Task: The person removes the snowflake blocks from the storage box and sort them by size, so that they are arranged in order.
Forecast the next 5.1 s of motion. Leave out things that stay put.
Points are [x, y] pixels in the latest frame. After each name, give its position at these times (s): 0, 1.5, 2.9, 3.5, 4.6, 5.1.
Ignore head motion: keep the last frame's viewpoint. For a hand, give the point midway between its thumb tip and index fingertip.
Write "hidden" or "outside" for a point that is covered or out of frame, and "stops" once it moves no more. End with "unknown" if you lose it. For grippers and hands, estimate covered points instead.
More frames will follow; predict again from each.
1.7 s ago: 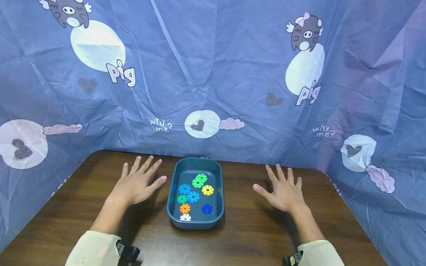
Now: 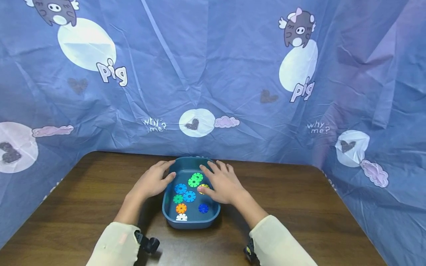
light blue snowflake block: [190, 197] [190, 197] [187, 196] [187, 197] [210, 168] [231, 166]
right hand: [198, 175] [186, 189] [185, 194] [186, 191] [210, 163] [230, 162]

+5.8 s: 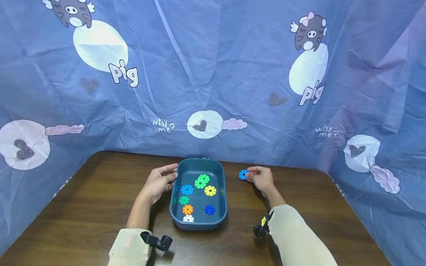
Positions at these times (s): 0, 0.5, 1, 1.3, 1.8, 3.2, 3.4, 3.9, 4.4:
light green snowflake block: [200, 183] [200, 183] [200, 183] [200, 183] [200, 183] [199, 183] [198, 184] [194, 189] [194, 189]
right hand: [243, 170] [241, 168] [241, 167] [242, 165] [229, 156] [193, 183] [192, 183] [190, 187] [190, 187]

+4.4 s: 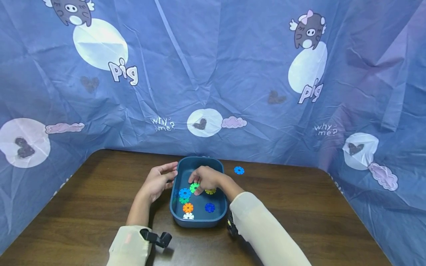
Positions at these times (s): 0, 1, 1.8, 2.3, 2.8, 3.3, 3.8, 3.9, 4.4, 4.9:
light green snowflake block: [194, 188] [196, 186] [212, 167] [234, 161] [249, 167] [251, 170] stops
right hand: [190, 185] [193, 180] [209, 161] [230, 157] [245, 162] [250, 166] stops

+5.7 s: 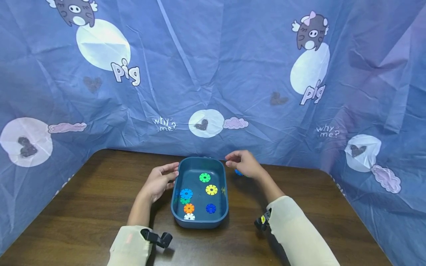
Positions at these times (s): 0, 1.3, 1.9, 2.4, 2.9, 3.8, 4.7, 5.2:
light blue snowflake block: [186, 194] [185, 195] [185, 194] [186, 193] [186, 193] [194, 178] [230, 164] [249, 165]
right hand: [224, 160] [185, 191] [183, 190] [183, 190] [184, 189] [194, 171] [229, 158] [248, 160]

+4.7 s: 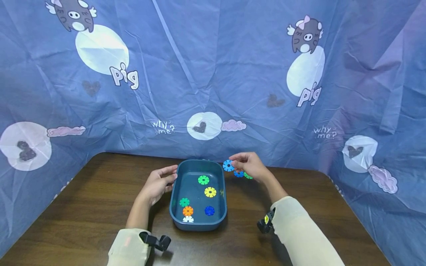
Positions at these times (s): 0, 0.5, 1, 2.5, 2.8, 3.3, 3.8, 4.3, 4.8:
light blue snowflake block: [228, 166] [248, 167] [259, 173] stops
right hand: [228, 160] [246, 162] [258, 168] [259, 172] [259, 172] [257, 167] [237, 159] [211, 162] [195, 172]

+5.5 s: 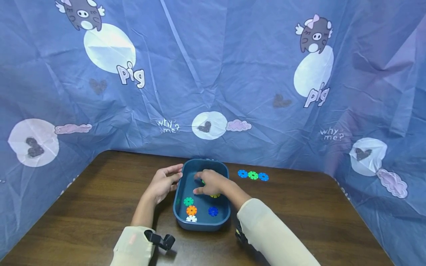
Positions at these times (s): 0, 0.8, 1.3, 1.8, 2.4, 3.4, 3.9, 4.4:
light green snowflake block: [204, 183] [197, 189] [197, 189] [197, 189] [197, 188] [197, 185] [209, 176] [228, 171]
right hand: [193, 182] [191, 184] [194, 184] [193, 186] [194, 187] [195, 178] [208, 170] [226, 165]

